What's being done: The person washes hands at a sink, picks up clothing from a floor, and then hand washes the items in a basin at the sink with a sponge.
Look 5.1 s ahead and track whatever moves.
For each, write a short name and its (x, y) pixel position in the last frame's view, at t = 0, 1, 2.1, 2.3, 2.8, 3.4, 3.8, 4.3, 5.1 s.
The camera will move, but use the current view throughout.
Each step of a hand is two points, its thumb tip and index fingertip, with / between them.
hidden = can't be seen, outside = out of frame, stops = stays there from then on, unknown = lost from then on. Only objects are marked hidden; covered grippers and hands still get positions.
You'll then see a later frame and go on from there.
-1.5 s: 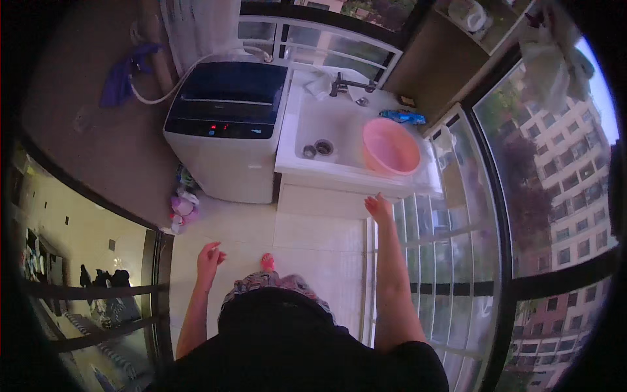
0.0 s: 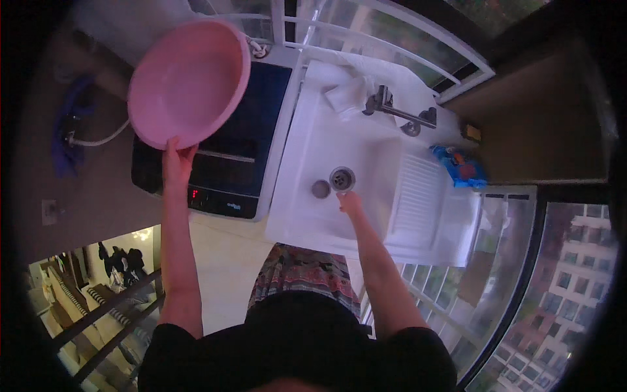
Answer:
round metal drain cover: (320, 189) (399, 150) (411, 130) stops
metal swivel faucet with lever: (384, 105) (384, 105) (364, 103) (361, 104) (362, 105) (365, 106) stops
left hand: (176, 137)/(179, 131) (256, 175)/(265, 171) (316, 187)/(322, 186) (327, 193)/(325, 187) (347, 202)/(343, 185) (335, 150)/(342, 156) (349, 159)/(353, 158) (344, 153)/(341, 150) (329, 128)/(322, 125)
right hand: (335, 194)/(340, 201) (394, 147)/(402, 141) (395, 98)/(399, 102) (385, 87)/(387, 94) (395, 93)/(393, 97) (341, 155)/(334, 157) (347, 154)/(339, 158) (337, 157)/(337, 157) (385, 123)/(388, 114)

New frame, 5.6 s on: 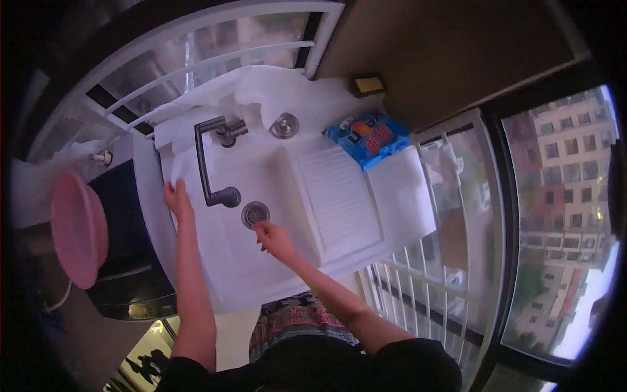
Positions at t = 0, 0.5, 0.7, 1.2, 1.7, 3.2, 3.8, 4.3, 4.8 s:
small white cloth: (179, 173) (334, 255) (401, 212) (408, 207) stops
yellow soap bar: (368, 85) (368, 85) (368, 85) (370, 86) (363, 87) (245, 263) hidden hidden hidden
left hand: (179, 181)/(177, 181) (323, 265)/(320, 256) (331, 240)/(334, 236) (278, 235)/(283, 232) (269, 249)/(272, 246) (263, 241)/(240, 242) (243, 241)/(245, 231) (259, 242)/(255, 237) (251, 245)/(260, 232)
right hand: (257, 229)/(256, 226) (344, 258)/(351, 242) (422, 216)/(430, 213) (377, 88)/(374, 81) (367, 91)/(362, 72) (221, 260)/(227, 264) (228, 247)/(226, 243) (238, 239)/(241, 243) (251, 241)/(251, 236)

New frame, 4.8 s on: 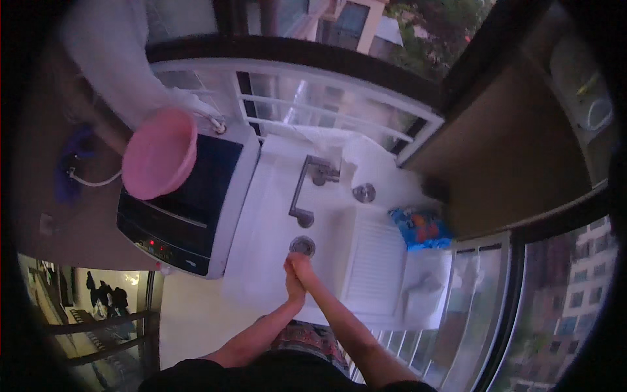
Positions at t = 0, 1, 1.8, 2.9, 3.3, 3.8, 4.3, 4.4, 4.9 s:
yellow soap bar: hidden (341, 241) (411, 183) stops
left hand: (284, 266)/(296, 261) (311, 249)/(326, 248) (304, 245)/(320, 245) (286, 242)/(292, 242) (289, 247)/(295, 246) (297, 250)/(301, 251) (288, 243)/(295, 247) (302, 243)/(308, 241) (296, 234)/(295, 230)
right hand: (286, 264)/(287, 260) (332, 251)/(334, 254) (380, 230)/(368, 232) (289, 245)/(284, 247) (286, 247)/(287, 246) (293, 253)/(290, 249) (286, 244)/(294, 235) (303, 238)/(309, 231) (293, 239)/(290, 240)

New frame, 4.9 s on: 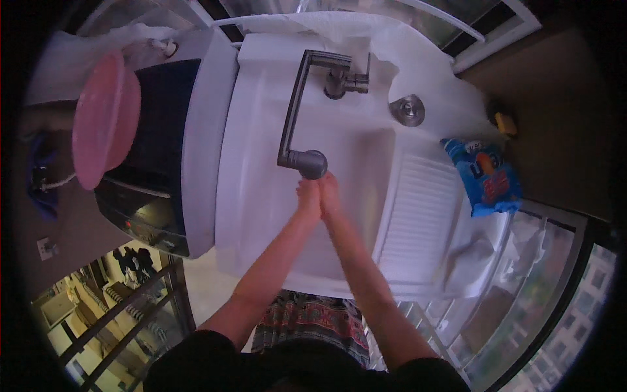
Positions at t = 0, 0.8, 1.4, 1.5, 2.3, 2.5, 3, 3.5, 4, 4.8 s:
left hand: (310, 170)/(311, 163) (332, 203)/(331, 196) (315, 185)/(325, 184) (321, 185)/(330, 180) (305, 150)/(322, 143) (300, 147)/(312, 146) (298, 140)/(308, 140) (297, 151)/(303, 144) (305, 169)/(315, 163) (300, 154)/(309, 146)
right hand: (307, 178)/(303, 179) (310, 178)/(308, 175) (320, 177)/(319, 168) (323, 171)/(325, 159) (370, 66)/(371, 75) (364, 102)/(360, 104) (309, 147)/(299, 150) (295, 158)/(295, 165) (296, 153)/(297, 148) (293, 169)/(306, 148)

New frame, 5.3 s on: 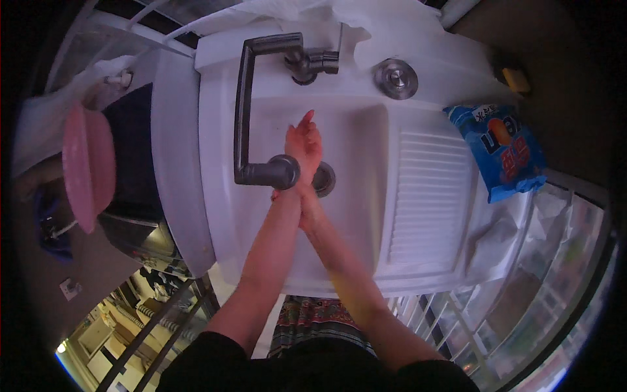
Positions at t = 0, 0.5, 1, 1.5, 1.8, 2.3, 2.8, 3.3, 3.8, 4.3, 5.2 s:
left hand: (293, 123)/(306, 115) (301, 166)/(305, 160) (301, 140)/(321, 133) (291, 140)/(293, 141) (304, 123)/(311, 131) (316, 168)/(316, 164) (310, 140)/(323, 134) (309, 150)/(318, 143) (308, 136)/(315, 131) (316, 167)/(333, 164) (313, 157)/(315, 154)
right hand: (293, 175)/(281, 172) (283, 140)/(287, 143) (352, 76)/(354, 81) (346, 85)/(339, 87) (311, 151)/(300, 147) (282, 129)/(287, 132) (298, 160)/(314, 131) (302, 147)/(306, 151) (301, 154)/(304, 151) (299, 133)/(298, 126) (295, 120)/(299, 118)

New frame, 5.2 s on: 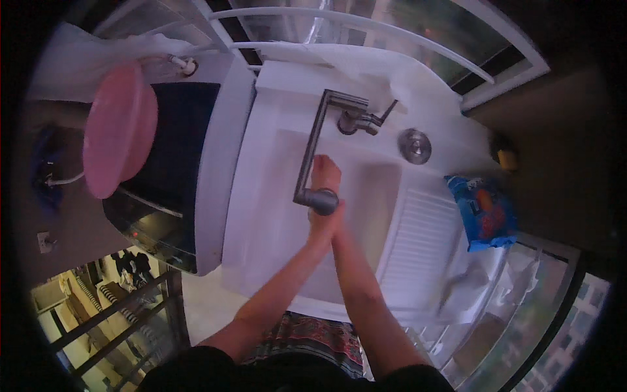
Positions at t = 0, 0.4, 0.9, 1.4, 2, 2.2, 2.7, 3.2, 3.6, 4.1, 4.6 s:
dark-framed sliding glass door: (118, 321) (118, 321) (118, 321) (118, 321) (118, 321) (118, 321) (118, 321) (81, 363) (89, 363) (97, 354) hidden
left hand: (326, 194)/(325, 192) (327, 170)/(333, 167) (313, 221)/(314, 215) (348, 313)/(368, 300) (361, 295)/(358, 277) (267, 332)/(273, 315) (103, 349)/(101, 342) (98, 344)/(96, 338) (98, 340)/(100, 332) (91, 319)/(90, 314) (65, 298)/(66, 292)
right hand: (313, 159)/(315, 157) (346, 170)/(348, 168) (362, 177)/(360, 179) (368, 252)/(355, 238) (405, 224)/(403, 210) (353, 233)/(349, 213) (123, 304)/(123, 295) (87, 332)/(84, 322) (100, 336)/(93, 328) (110, 348)/(103, 342) (90, 288)/(91, 286)

